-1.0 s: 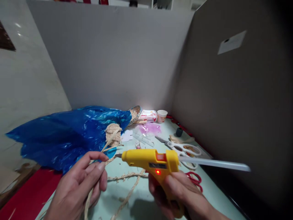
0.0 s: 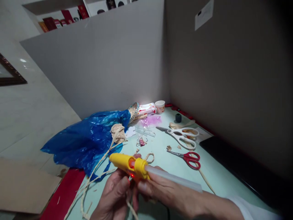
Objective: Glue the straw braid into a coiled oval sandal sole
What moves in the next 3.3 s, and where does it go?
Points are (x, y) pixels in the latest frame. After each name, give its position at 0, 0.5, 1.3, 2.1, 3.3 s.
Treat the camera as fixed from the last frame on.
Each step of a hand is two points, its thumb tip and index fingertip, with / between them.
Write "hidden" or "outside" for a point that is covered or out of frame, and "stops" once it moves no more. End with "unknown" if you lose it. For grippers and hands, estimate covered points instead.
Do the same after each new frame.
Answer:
yellow hot glue gun: (132, 167) (118, 163) (123, 168) (126, 167) (135, 164)
straw braid: (129, 199) (109, 201) (113, 207) (115, 207) (122, 205)
left hand: (131, 173)/(135, 159) (118, 161)/(117, 154) (129, 169)/(124, 160) (129, 167)/(130, 162) (130, 167)/(136, 165)
right hand: (137, 183)/(140, 204) (149, 156)/(142, 143) (149, 166)/(148, 176) (150, 165)/(147, 171) (131, 179)/(136, 186)

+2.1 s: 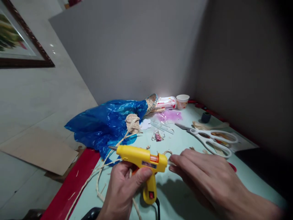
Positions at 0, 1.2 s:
yellow hot glue gun: (147, 163) (158, 161)
straw braid: (136, 205) (143, 203)
left hand: (153, 164)/(152, 158) (153, 163)/(158, 162)
right hand: (179, 168)/(173, 173) (155, 178)/(156, 185)

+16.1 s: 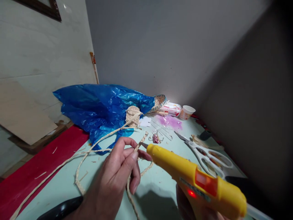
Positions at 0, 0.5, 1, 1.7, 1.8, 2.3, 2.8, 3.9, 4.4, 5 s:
yellow hot glue gun: hidden hidden hidden (186, 170) (186, 172) (191, 191) stops
straw braid: (130, 177) (129, 178) (127, 172) (126, 171) (126, 172) (135, 185) (139, 192) (151, 197) (157, 201) (160, 210)
left hand: (140, 147)/(138, 150) (139, 147)/(138, 151) (136, 144)/(135, 146) (141, 149)/(135, 145) (142, 150)/(136, 147) (152, 163)/(145, 160) (152, 167)/(150, 163) (161, 172)/(154, 158) (165, 183)/(155, 162) (169, 194)/(159, 162)

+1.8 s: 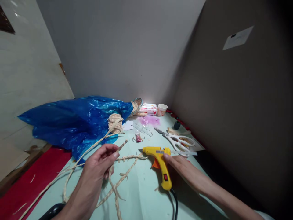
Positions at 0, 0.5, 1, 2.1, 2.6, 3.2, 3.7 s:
yellow hot glue gun: (160, 158) (157, 169) stops
straw braid: (110, 173) (118, 180) (121, 184) (129, 183) (133, 183) (135, 188) (136, 194)
left hand: (122, 151)/(118, 150) (130, 158)/(126, 158) (131, 161)/(131, 160) (136, 163)/(132, 154) (139, 170)/(133, 157) (143, 176)/(135, 156) (139, 182)/(137, 170)
right hand: (163, 154)/(166, 174) (150, 153)/(147, 158) (140, 165)/(139, 170) (137, 175)/(139, 169) (146, 161)/(142, 164) (142, 171)/(143, 172) (144, 178)/(143, 175)

